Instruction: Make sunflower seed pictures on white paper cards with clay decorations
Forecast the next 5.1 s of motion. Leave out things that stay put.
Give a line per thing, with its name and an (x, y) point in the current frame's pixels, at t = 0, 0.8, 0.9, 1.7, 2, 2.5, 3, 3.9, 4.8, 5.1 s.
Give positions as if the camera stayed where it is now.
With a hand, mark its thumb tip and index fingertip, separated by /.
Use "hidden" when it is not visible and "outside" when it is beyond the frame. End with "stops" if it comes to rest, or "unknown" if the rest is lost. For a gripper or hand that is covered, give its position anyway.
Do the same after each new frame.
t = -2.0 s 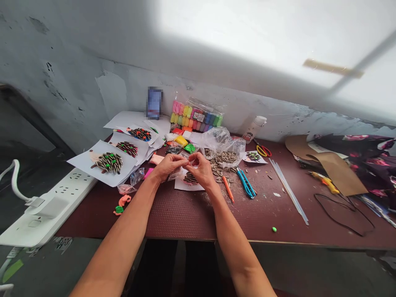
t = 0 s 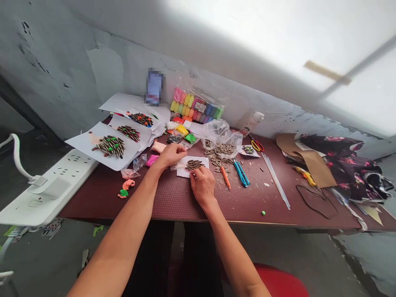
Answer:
left hand: (186, 153)/(186, 156) (182, 155)/(184, 156) (182, 155)/(184, 156) (182, 155)/(185, 156) (182, 155)/(184, 156) (182, 155)/(184, 156) (182, 155)/(184, 156) (182, 155)/(184, 156) (190, 146)/(186, 153) (192, 146)/(188, 153)
right hand: (191, 172)/(190, 175) (191, 172)/(191, 176) (191, 172)/(191, 175) (191, 177)/(189, 172) (193, 178)/(190, 172) (193, 180)/(190, 173) (192, 179)/(190, 174) (192, 178)/(189, 175) (187, 166)/(183, 162) (188, 162)/(184, 162)

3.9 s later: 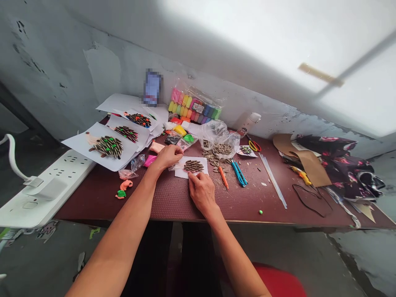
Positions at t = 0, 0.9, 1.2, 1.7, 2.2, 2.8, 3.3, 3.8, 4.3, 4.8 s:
small clear plastic bag of pinkish clay: (174, 166) (178, 162) (180, 162) (187, 158) stops
left hand: (180, 155)/(182, 156) (188, 146)/(184, 153) (190, 146)/(186, 153) (192, 154)/(192, 152) (191, 153)/(192, 151) (192, 155)/(192, 153) stops
right hand: (190, 178)/(187, 175) (185, 166)/(181, 162) (186, 162)/(182, 162) (193, 161)/(189, 159) (188, 162)/(185, 161) (188, 162)/(185, 160) (189, 164)/(185, 163) (191, 163)/(188, 165) (190, 164)/(187, 163) (190, 162)/(190, 166)

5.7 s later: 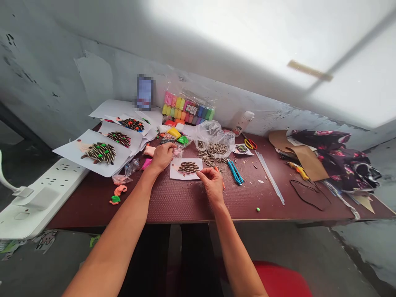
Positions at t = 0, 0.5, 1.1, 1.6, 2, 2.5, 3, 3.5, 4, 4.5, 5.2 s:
left hand: (171, 148)/(176, 148) (171, 147)/(176, 147) (171, 149)/(175, 148) (173, 150)/(177, 150) (177, 155)/(181, 156) stops

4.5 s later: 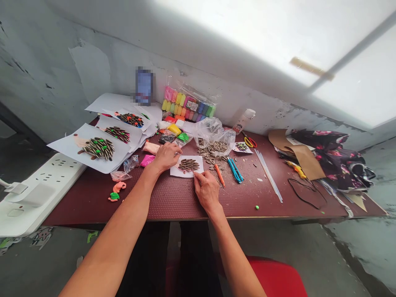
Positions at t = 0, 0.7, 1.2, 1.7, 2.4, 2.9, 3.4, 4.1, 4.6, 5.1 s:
small clear plastic bag of pinkish clay: (179, 145) (179, 145) (179, 145) (179, 145) (179, 145) (179, 145) (179, 145) (180, 146) (188, 151) (191, 151)
left hand: (177, 154)/(181, 154) (177, 154)/(181, 154) (177, 154)/(181, 154) (177, 154)/(181, 155) (178, 154)/(181, 155) (178, 154)/(181, 155) (177, 154)/(181, 155) (173, 149)/(177, 147) (190, 150)/(187, 146) (192, 149)/(188, 152)
right hand: (195, 176)/(192, 174) (194, 176)/(192, 174) (195, 175)/(193, 172) (194, 175)/(192, 175) (195, 176)/(193, 173) (195, 175)/(193, 173) (205, 171)/(200, 170) (194, 154)/(191, 158) (191, 154)/(190, 159) (194, 155)/(198, 154)

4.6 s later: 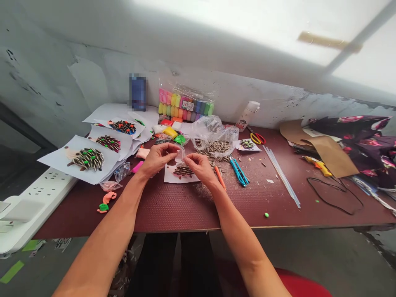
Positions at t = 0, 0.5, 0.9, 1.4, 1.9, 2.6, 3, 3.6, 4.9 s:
left hand: (181, 153)/(180, 150) (183, 153)/(181, 155) (181, 156)/(182, 151) (182, 162)/(184, 152) (182, 162)/(183, 152) (169, 150)/(171, 144) (163, 150)/(165, 141) (168, 152)/(173, 153) (173, 159)/(179, 158)
right hand: (182, 157)/(183, 164) (187, 159)/(192, 157) (185, 160)/(183, 160) (182, 162)/(181, 162) (180, 162)/(180, 162) (191, 152)/(191, 154) (193, 154)/(195, 157) (200, 165)/(199, 167) (201, 172)/(198, 172)

